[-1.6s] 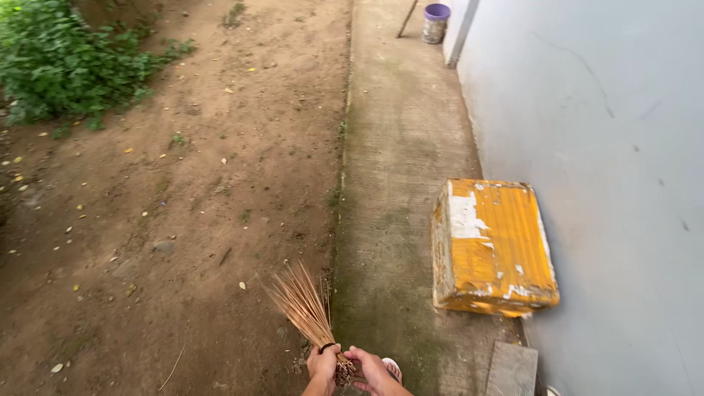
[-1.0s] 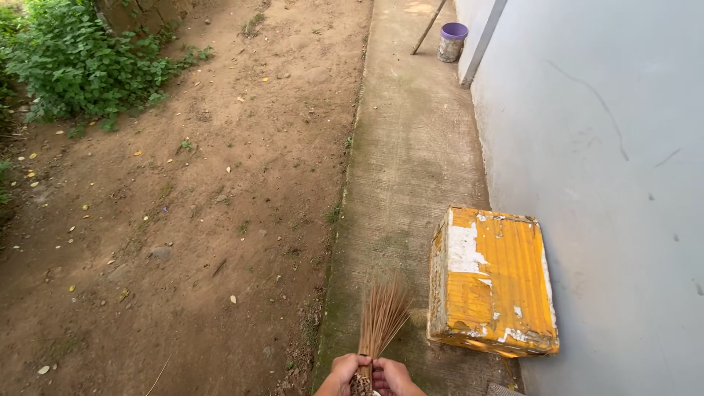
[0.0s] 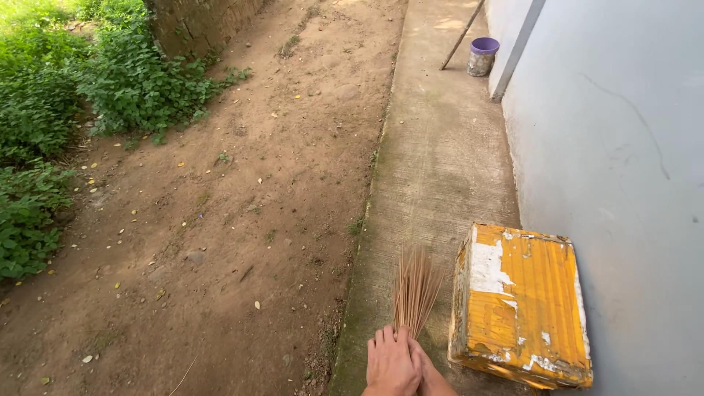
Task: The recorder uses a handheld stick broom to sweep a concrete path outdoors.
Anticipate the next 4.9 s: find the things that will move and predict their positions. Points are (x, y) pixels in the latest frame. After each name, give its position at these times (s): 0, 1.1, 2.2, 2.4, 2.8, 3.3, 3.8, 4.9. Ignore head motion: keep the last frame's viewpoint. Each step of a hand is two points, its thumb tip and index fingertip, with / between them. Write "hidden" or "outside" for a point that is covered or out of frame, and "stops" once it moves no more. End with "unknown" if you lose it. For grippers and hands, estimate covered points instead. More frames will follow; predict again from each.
brown stick broom: (411, 308) (389, 298) (409, 292) (414, 296) (398, 285) (399, 285) (395, 299) (311, 306)
left hand: (415, 349)/(401, 326) (420, 341)/(410, 334) (415, 356)/(413, 339) (438, 363)/(434, 342) (443, 333)/(438, 311) (442, 345)/(429, 321) (392, 327)/(381, 309) (323, 325)/(309, 322)
right hand: (405, 357)/(401, 332) (389, 323)/(380, 315) (418, 282)/(397, 292) (420, 296)/(401, 303) (421, 304)/(403, 301) (408, 292)/(392, 295) (402, 288)/(385, 298) (324, 325)/(317, 330)

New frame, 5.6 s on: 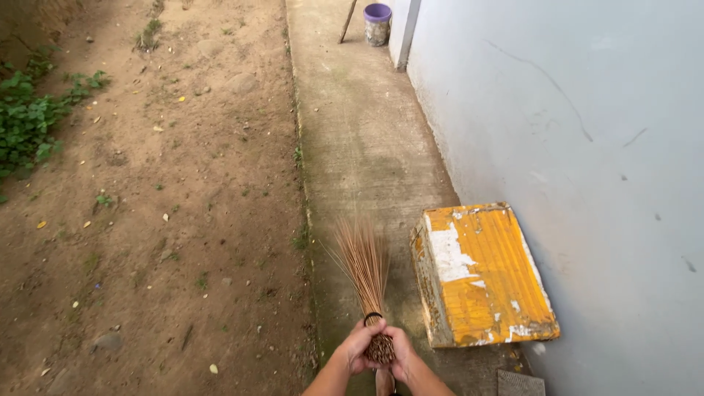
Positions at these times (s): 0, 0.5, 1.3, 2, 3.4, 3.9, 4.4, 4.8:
brown stick broom: (371, 297) (371, 311) (373, 254) (373, 242) (295, 282) (339, 257) (282, 260) (322, 227)
left hand: (380, 317)/(376, 318) (362, 326)/(367, 329) (366, 283)/(355, 277) (390, 268)/(381, 255) (315, 295)/(307, 297) (334, 271)/(333, 268) (305, 272)/(296, 275) (339, 243)/(326, 243)
right hand: (379, 326)/(369, 331) (368, 325)/(361, 333) (351, 267)/(345, 280) (367, 252)/(362, 260) (323, 291)/(315, 303) (344, 275)/(339, 280) (314, 278)/(314, 284) (346, 244)/(341, 251)

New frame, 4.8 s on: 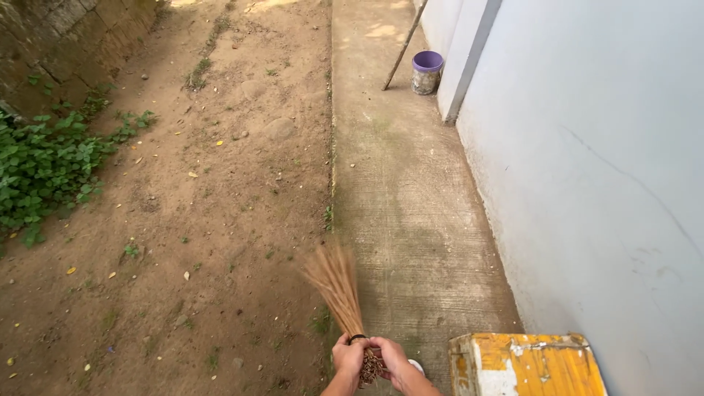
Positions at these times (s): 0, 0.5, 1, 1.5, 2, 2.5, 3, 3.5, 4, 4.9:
brown stick broom: (348, 315) (440, 307) (333, 310) (419, 283) (397, 295) (388, 287) (402, 296) (328, 280) (387, 272) (360, 246)
left hand: (365, 341)/(350, 334) (437, 326)/(434, 320) (366, 319)/(351, 320) (429, 303)/(415, 299) (391, 310)/(390, 310) (405, 302)/(392, 300) (401, 313)/(401, 311) (353, 293)/(330, 293) (377, 286)/(375, 284) (368, 263)/(359, 262)
right hand: (373, 340)/(367, 347) (442, 324)/(440, 330) (392, 327)/(387, 332) (435, 315)/(435, 310) (412, 317)/(404, 317) (423, 299)/(418, 306) (411, 310)/(406, 317) (373, 299)/(369, 307) (388, 292)/(390, 298) (378, 256)/(377, 268)

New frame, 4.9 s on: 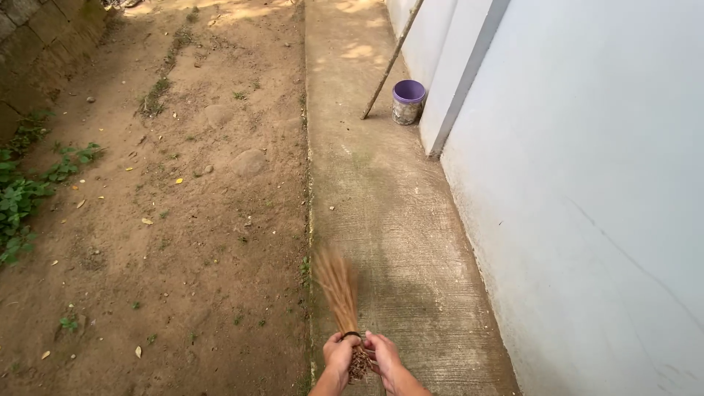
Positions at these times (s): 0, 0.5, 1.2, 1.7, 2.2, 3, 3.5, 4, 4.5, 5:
brown stick broom: (347, 317) (404, 324) (325, 311) (399, 316) (308, 303) (358, 287) (289, 277) (373, 260) (276, 278) (296, 251)
left hand: (356, 339)/(346, 333) (398, 344)/(391, 336) (345, 334)/(332, 331) (391, 335)/(390, 330) (338, 318)/(317, 319) (359, 302)/(356, 299) (318, 288)/(299, 292) (363, 279)/(360, 274) (290, 291)/(280, 294) (314, 264)/(301, 268)
right hand: (368, 331)/(367, 346) (402, 341)/(402, 345) (358, 328)/(354, 342) (396, 329)/(388, 335) (357, 314)/(349, 327) (370, 300)/(365, 306) (361, 271)/(392, 256) (368, 276)/(377, 282) (305, 289)/(304, 299) (331, 268)/(325, 266)

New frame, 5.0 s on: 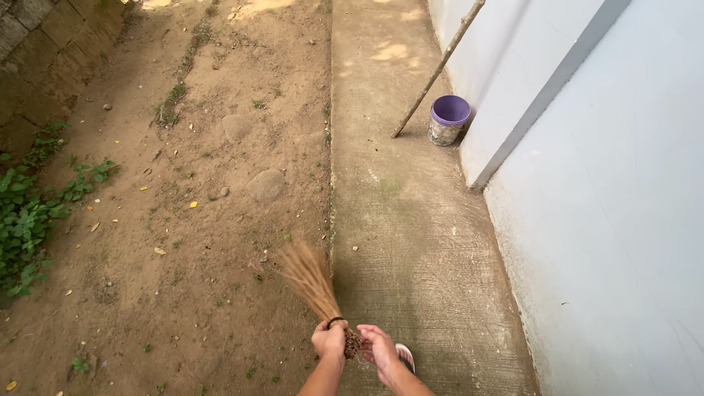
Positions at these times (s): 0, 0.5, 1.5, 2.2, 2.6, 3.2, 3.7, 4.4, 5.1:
brown stick broom: (324, 304) (411, 280) (401, 262) (326, 272) (356, 245) (395, 255) (317, 240) (334, 231) (362, 200)
left hand: (344, 322)/(330, 321) (404, 300)/(399, 294) (406, 283)/(397, 279) (346, 281)/(332, 284) (376, 261)/(356, 259) (390, 269)/(390, 270) (346, 252)/(319, 254) (342, 242)/(340, 244) (367, 207)/(353, 211)
right hand: (364, 332)/(357, 328) (413, 302)/(411, 301) (410, 279)/(409, 281) (366, 274)/(359, 287) (389, 257)/(384, 268) (398, 264)/(391, 274) (365, 250)/(360, 257) (352, 237)/(347, 247) (368, 214)/(366, 216)

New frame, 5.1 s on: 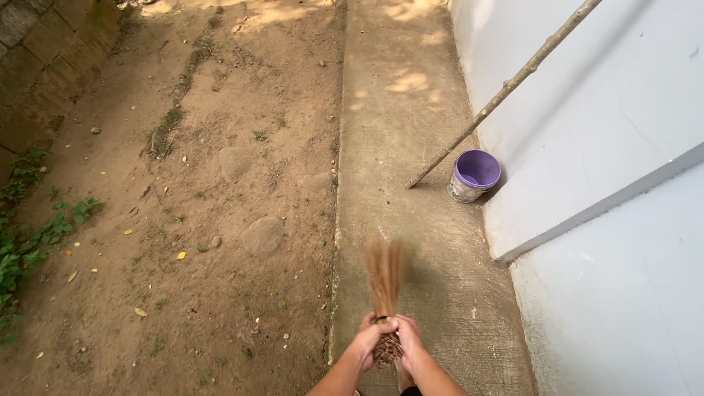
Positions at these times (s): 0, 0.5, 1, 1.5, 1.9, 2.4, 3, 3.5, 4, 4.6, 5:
brown stick broom: (385, 300) (424, 301) (358, 269) (446, 252) (370, 237) (407, 240) (382, 220) (363, 197) (375, 207) (384, 185) (373, 193)
left hand: (392, 324)/(374, 312) (419, 313)/(413, 303) (386, 287)/(364, 281) (438, 275)/(430, 262) (388, 257)/(378, 252) (408, 266)/(395, 257) (377, 233)/(367, 227) (377, 217)/(379, 219) (379, 223)/(374, 223) (391, 200)/(384, 199) (381, 204)/(378, 206)
right hand: (391, 317)/(389, 314) (427, 308)/(420, 313) (397, 277)/(383, 287) (440, 273)/(441, 275) (402, 257)/(396, 265) (420, 258)/(421, 260) (391, 233)/(384, 239) (391, 218)/(391, 223) (384, 217)/(381, 222) (395, 203)/(393, 207) (387, 200)/(385, 207)

